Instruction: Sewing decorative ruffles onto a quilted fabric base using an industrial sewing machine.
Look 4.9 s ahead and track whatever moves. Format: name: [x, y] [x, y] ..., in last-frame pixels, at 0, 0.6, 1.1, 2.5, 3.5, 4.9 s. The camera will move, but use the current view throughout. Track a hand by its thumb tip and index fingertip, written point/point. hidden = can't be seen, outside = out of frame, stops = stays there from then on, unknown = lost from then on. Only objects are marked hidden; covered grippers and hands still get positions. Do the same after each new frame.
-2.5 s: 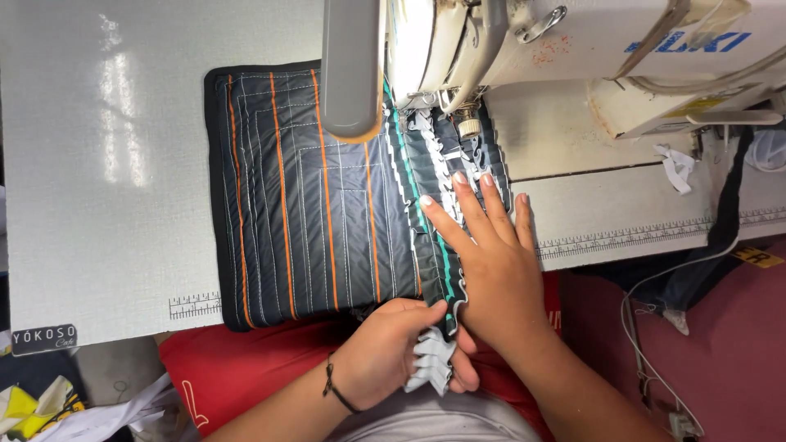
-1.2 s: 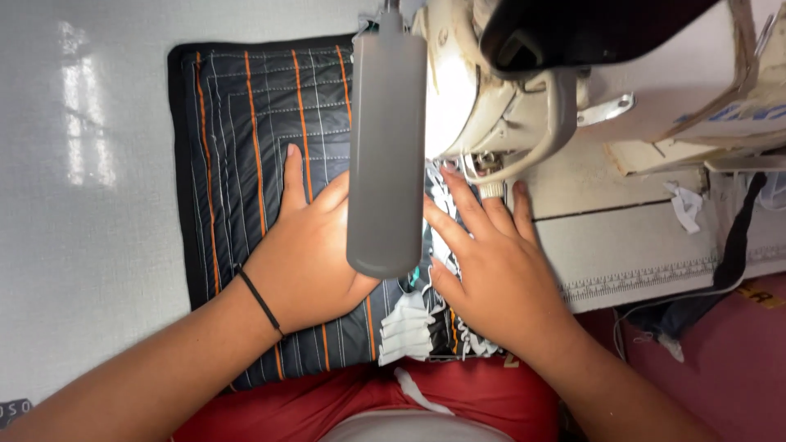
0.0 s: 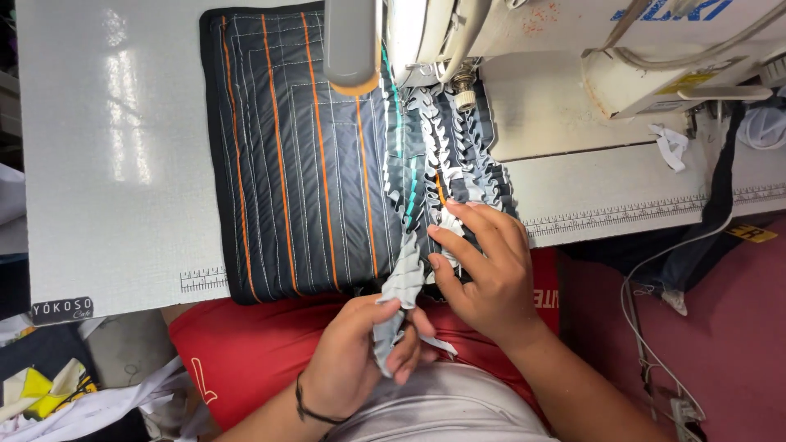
dark quilted mat with orange stripes: [344, 153] [348, 152] [345, 151] [327, 113] [332, 104] [340, 142]
dark ruffle strip with teal stripe: [407, 196] [411, 197] [414, 207] [407, 198] [404, 138] [397, 160]
left hand: [402, 303]/[428, 327] [412, 313]/[398, 341] [433, 320]/[456, 361] [403, 212]/[400, 166] [407, 210]/[396, 152] [371, 267]/[381, 267]
right hand: [435, 247]/[432, 233] [440, 236]/[437, 215] [445, 241]/[435, 222] [417, 211]/[416, 191] [421, 162]/[424, 152] [474, 235]/[462, 217]

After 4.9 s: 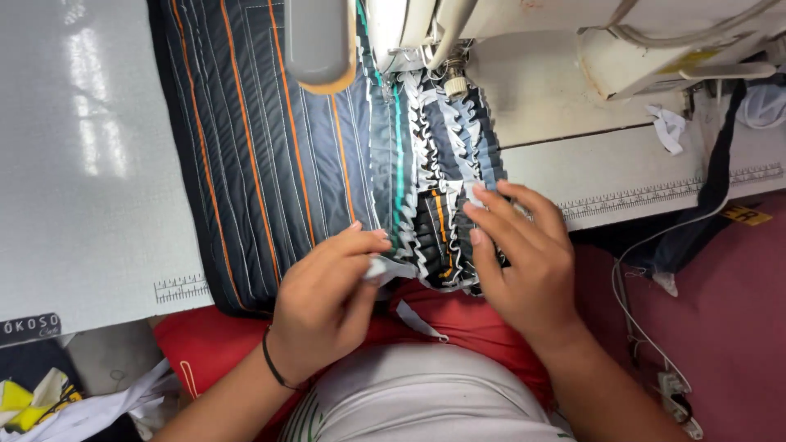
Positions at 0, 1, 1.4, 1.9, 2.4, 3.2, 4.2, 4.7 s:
dark quilted mat with orange stripes: [325, 135] [331, 127] [326, 127] [314, 107] [310, 89] [307, 100] [341, 117] [335, 122]
dark ruffle strip with teal stripe: [388, 153] [400, 150] [401, 152] [407, 164] [408, 180] [407, 176] [408, 170] [411, 162]
left hand: [365, 270]/[375, 269] [419, 276]/[422, 275] [433, 269]/[419, 262] [419, 232]/[383, 147] [413, 208]/[397, 130] [417, 230]/[391, 197] [414, 287]/[445, 289] [438, 289]/[444, 319]
right hand: [472, 230]/[459, 212] [439, 223]/[442, 166] [436, 228]/[428, 186] [427, 217]/[428, 172] [421, 192]/[418, 143] [430, 205]/[429, 157] [457, 253]/[438, 195] [474, 247]/[434, 235]

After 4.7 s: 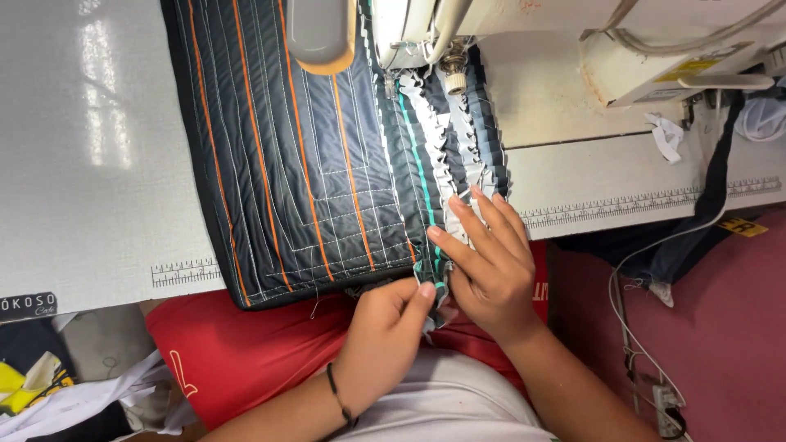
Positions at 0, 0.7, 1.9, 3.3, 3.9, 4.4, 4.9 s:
dark quilted mat with orange stripes: [338, 117] [320, 103] [313, 51] [303, 27] [305, 22] [299, 8] outside
dark ruffle strip with teal stripe: [411, 160] [398, 147] [399, 173] [402, 209] [404, 223] stops
left hand: [433, 287]/[437, 317] [397, 247]/[391, 181] [396, 201]/[378, 125] [382, 161]/[379, 161] [370, 161]/[385, 158] [353, 128]/[371, 132] [344, 113]/[378, 109]
right hand: [471, 246]/[431, 232] [406, 239]/[416, 238] [411, 134]/[389, 106] [398, 189]/[401, 187] [405, 190]/[414, 196] [399, 175]/[389, 147] [427, 174]/[413, 155]

